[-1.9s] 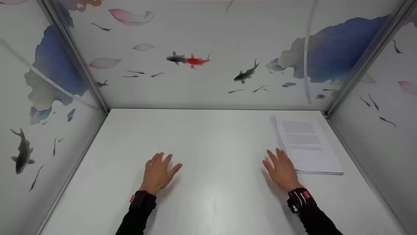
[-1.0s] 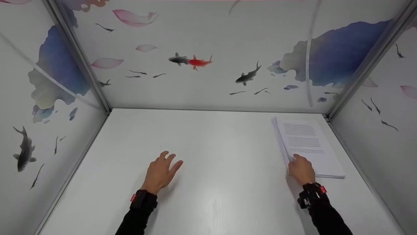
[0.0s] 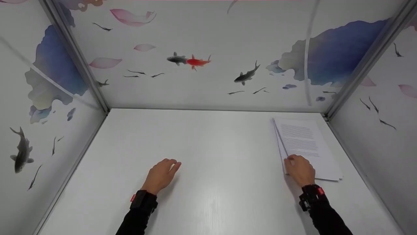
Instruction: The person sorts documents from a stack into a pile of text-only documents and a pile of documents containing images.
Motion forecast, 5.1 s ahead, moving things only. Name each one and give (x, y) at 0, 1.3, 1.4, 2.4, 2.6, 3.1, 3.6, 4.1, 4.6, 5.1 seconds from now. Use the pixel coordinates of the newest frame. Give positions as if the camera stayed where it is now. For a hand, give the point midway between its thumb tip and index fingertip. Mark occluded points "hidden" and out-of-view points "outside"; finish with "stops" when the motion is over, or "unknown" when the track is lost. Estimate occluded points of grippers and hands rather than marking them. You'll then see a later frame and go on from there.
text-only document: (306, 148) (306, 150) (307, 150) (306, 151) (306, 150) (305, 151) (306, 151) (301, 143) (266, 131) (235, 129)
left hand: (183, 164) (185, 166) (185, 166) (187, 166) (186, 167) (187, 168) (188, 168) (190, 168) (209, 165) (229, 148)
right hand: (289, 160) (287, 157) (290, 157) (286, 165) (287, 163) (285, 163) (289, 158) (292, 151) (267, 146) (243, 146)

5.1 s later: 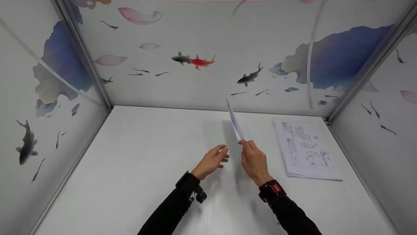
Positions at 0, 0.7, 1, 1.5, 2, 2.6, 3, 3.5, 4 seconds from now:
text-only document: (237, 129) (225, 140) (220, 144) (213, 147) (212, 149) (200, 138) (184, 139) (180, 144) (182, 143)
left hand: (230, 148) (224, 145) (215, 147) (202, 152) (198, 156) (181, 153) (164, 153) (160, 156) (158, 158)
right hand: (244, 146) (220, 154) (217, 159) (242, 156) (236, 157) (222, 153) (207, 156) (205, 160) (208, 162)

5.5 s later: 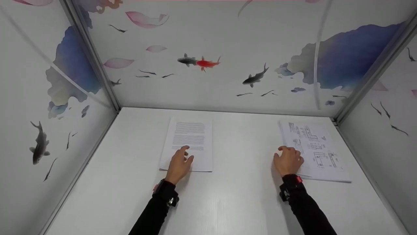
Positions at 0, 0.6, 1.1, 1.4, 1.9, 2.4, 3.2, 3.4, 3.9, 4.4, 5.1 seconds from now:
left hand: (195, 152) (200, 148) (204, 153) (203, 155) stops
right hand: (279, 152) (295, 163) (301, 159) (303, 160) (298, 160) (296, 164) (296, 159) (296, 162) (295, 164) (296, 156) (302, 159)

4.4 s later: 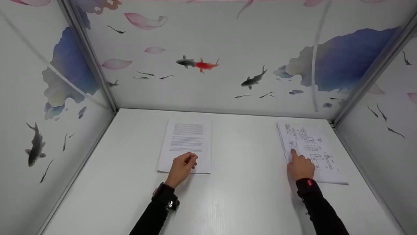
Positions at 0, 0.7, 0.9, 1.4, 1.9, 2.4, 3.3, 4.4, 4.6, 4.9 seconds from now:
technical drawing document: (312, 150) (316, 151) (317, 151) (316, 151) (316, 151) (316, 151) (321, 150) (318, 147) (313, 143) (303, 137)
left hand: (200, 158) (201, 159) (202, 159) (203, 159) (203, 160) (202, 160) (201, 161) (204, 160) (207, 159) (211, 159)
right hand: (294, 158) (300, 161) (302, 163) (295, 165) (295, 165) (297, 163) (302, 166) (305, 156) (300, 153) (291, 151)

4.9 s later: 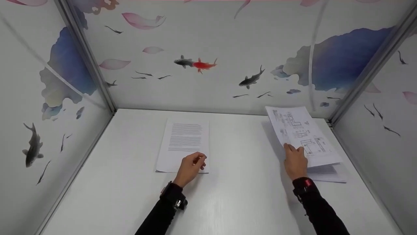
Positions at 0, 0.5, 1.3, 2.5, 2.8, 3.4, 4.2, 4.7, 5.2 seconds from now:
technical drawing document: (301, 136) (269, 131) (234, 134) (230, 143) (236, 139) (242, 145) stops
left hand: (209, 158) (223, 150) (228, 146) (213, 142) (219, 152) (226, 158) (222, 159) (222, 163) (223, 164)
right hand: (289, 150) (262, 150) (231, 159) (249, 149) (252, 148) (256, 153) (263, 152) (264, 154) (264, 158)

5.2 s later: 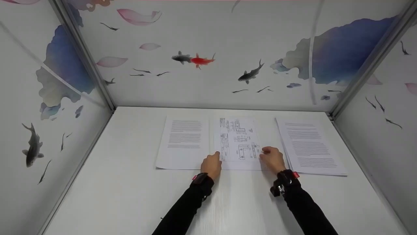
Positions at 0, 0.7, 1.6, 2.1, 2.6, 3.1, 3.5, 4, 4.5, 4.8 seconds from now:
dense text document: (310, 145) (310, 145) (307, 142) (302, 144) (304, 144) (297, 144) (270, 134) (237, 134) (226, 133) (224, 131)
left hand: (223, 160) (227, 159) (231, 161) (233, 163) (235, 163) (237, 165) (238, 159) (228, 146) (220, 142) (218, 142)
right hand: (264, 153) (290, 152) (305, 154) (292, 158) (295, 157) (283, 151) (260, 150) (233, 154) (225, 157) (226, 156)

